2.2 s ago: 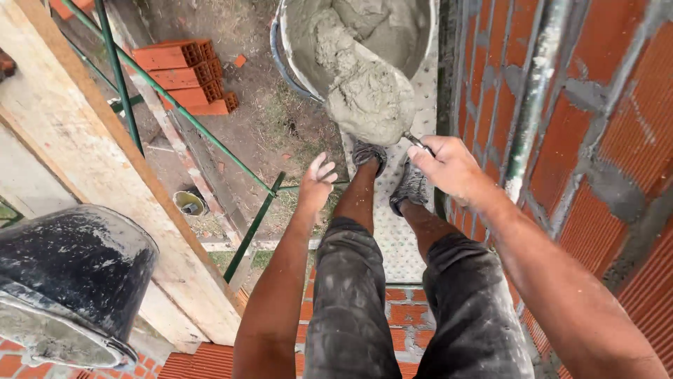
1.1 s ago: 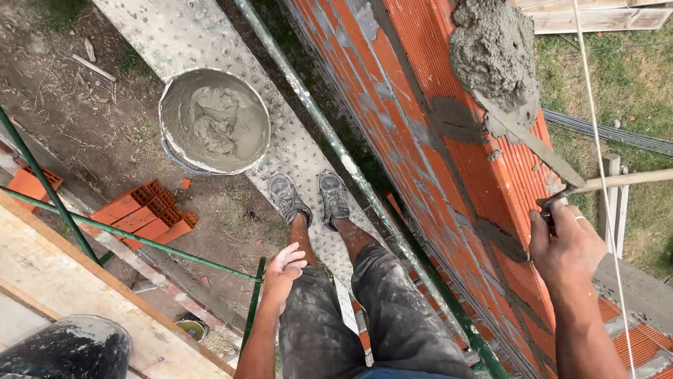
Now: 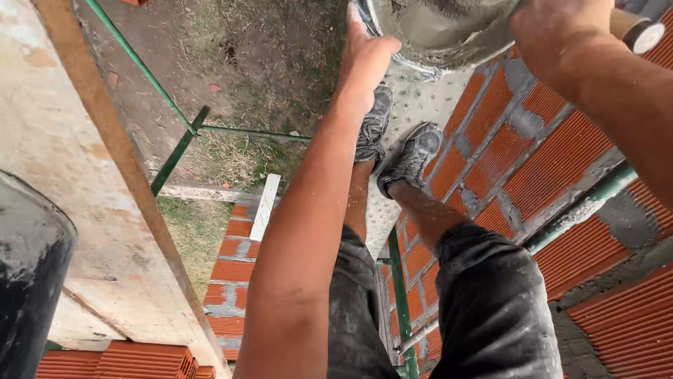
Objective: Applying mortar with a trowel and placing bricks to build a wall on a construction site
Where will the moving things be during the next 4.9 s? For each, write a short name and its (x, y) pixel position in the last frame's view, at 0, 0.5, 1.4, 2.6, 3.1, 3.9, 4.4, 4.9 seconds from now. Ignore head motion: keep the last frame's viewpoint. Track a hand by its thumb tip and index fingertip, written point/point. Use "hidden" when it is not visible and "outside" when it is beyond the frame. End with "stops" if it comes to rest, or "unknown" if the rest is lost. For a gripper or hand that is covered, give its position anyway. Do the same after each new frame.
steel masonry trowel: (629, 28) outside (510, 64) outside outside (497, 55) outside outside
left hand: (395, 50)/outside (384, 61)/outside (344, 188)/(320, 129) (402, 325)/(388, 281) (371, 319)/(360, 279) (386, 315)/(377, 277) (396, 304)/(396, 275) (419, 324)/(414, 291)
right hand: (555, 60)/(549, 59) (556, 24)/(584, 47) (524, 147)/(524, 159) outside (602, 13)/(600, 13) (527, 114)/(532, 99) outside outside

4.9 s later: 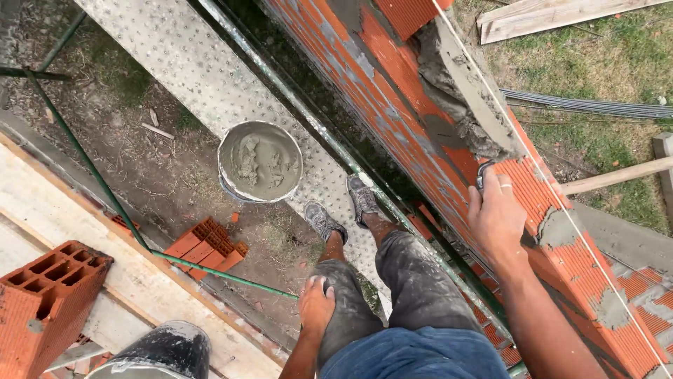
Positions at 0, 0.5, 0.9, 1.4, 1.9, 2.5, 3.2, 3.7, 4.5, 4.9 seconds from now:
steel masonry trowel: (486, 121) outside (554, 59) outside (497, 6) (524, 95) (554, 108) (570, 150) (549, 105) (591, 186)
left hand: (330, 289)/(323, 277) (318, 311)/(312, 300) (312, 356)/(304, 347) (341, 373)/(333, 362) (337, 363)/(330, 352) (327, 370)/(316, 359) (329, 341)/(317, 327) (320, 345)/(311, 335) (310, 334)/(301, 322) (318, 334)/(311, 326)
right hand: (471, 190)/(487, 169) outside (645, 82)/(666, 88) (620, 1)/(652, 33) (643, 28)/(639, 27) (573, 99)/(571, 118) (601, 112)/(635, 137) (622, 156)/(650, 184) (605, 118)/(600, 137) (642, 200)/(642, 220)

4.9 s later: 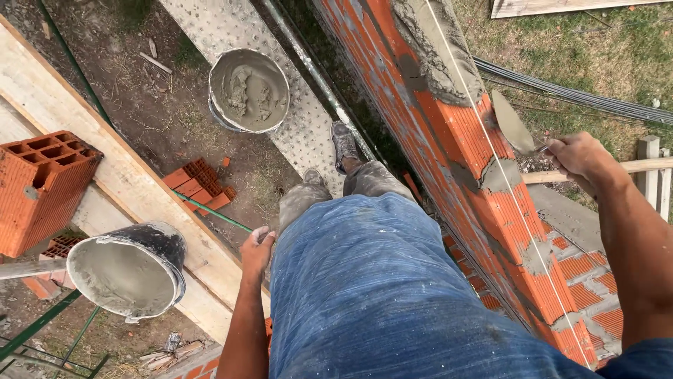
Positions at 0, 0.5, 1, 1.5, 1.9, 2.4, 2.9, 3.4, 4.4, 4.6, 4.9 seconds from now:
steel masonry trowel: (516, 128) (449, 99) (399, 43) (429, 103) (455, 144) (389, 120) (253, 97) (246, 110) (452, 72) (556, 21) outside
left hand: (273, 232)/(268, 227) (257, 217)/(252, 207) (248, 273)/(245, 266) (259, 242)/(254, 231) (258, 247)/(254, 235) (280, 266)/(278, 260) (312, 275)/(309, 268) (313, 270)/(312, 268) (281, 222)/(275, 214) (282, 212)/(277, 203) (284, 210)/(277, 203)
right hand: (551, 141)/(549, 160) (429, 169)/(420, 183) (383, 81)/(383, 96) (415, 136)/(414, 152) (444, 177)/(443, 192) (385, 171)/(392, 180) (270, 107)/(284, 105) (256, 119)/(264, 116) (454, 160)/(459, 174) (532, 113)/(523, 127) (475, 52)/(481, 71)

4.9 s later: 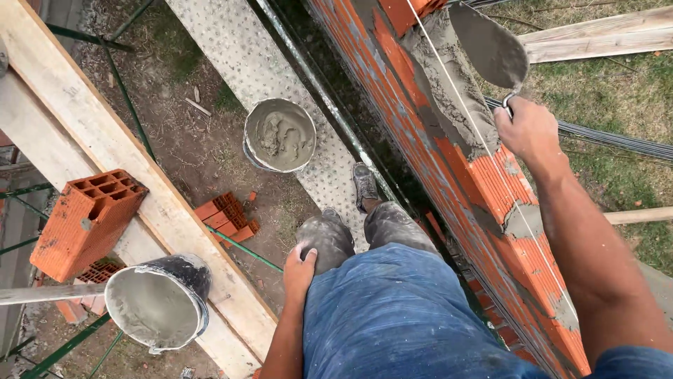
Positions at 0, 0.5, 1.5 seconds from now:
left hand: (313, 249)/(306, 241) (311, 265)/(305, 258) (318, 279)/(314, 271)
right hand: (506, 107)/(511, 124) (550, 55)/(548, 78) unknown

